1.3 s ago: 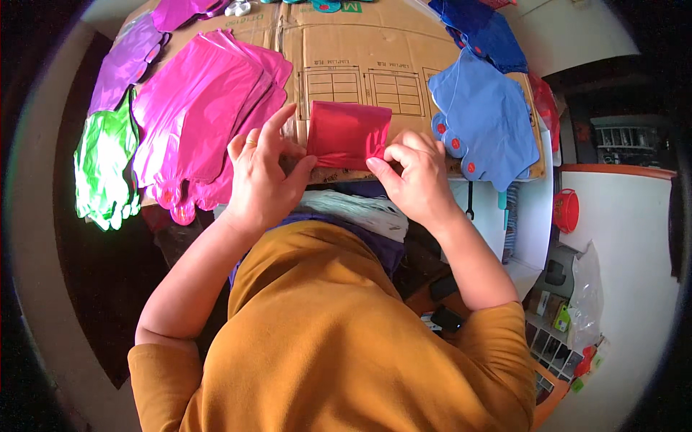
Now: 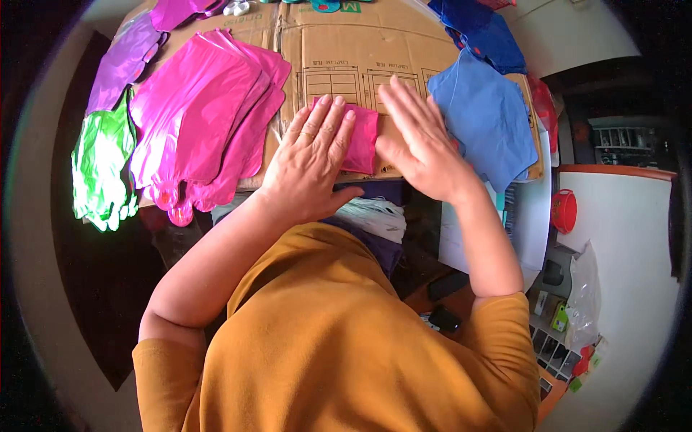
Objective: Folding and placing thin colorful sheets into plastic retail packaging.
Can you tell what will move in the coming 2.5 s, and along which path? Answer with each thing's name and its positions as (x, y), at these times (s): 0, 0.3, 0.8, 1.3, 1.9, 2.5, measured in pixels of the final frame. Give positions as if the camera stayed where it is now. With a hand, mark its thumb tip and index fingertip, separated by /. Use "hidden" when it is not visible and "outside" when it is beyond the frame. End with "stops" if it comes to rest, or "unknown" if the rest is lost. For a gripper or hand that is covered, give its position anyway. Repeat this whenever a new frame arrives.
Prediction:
folded pink foil sheet in clear packet: (348, 138) (348, 137) (348, 137) (348, 137) (314, 171) (348, 128)
left hand: (359, 188)/(353, 112) (358, 187)/(341, 106) (356, 187)/(346, 111) (360, 188)/(346, 107) (303, 180)/(319, 183) (320, 146)/(333, 146)
right hand: (378, 143)/(386, 88) (349, 156)/(353, 101) (353, 202)/(352, 142) (373, 174)/(359, 135) (332, 194)/(308, 154) (357, 149)/(341, 129)

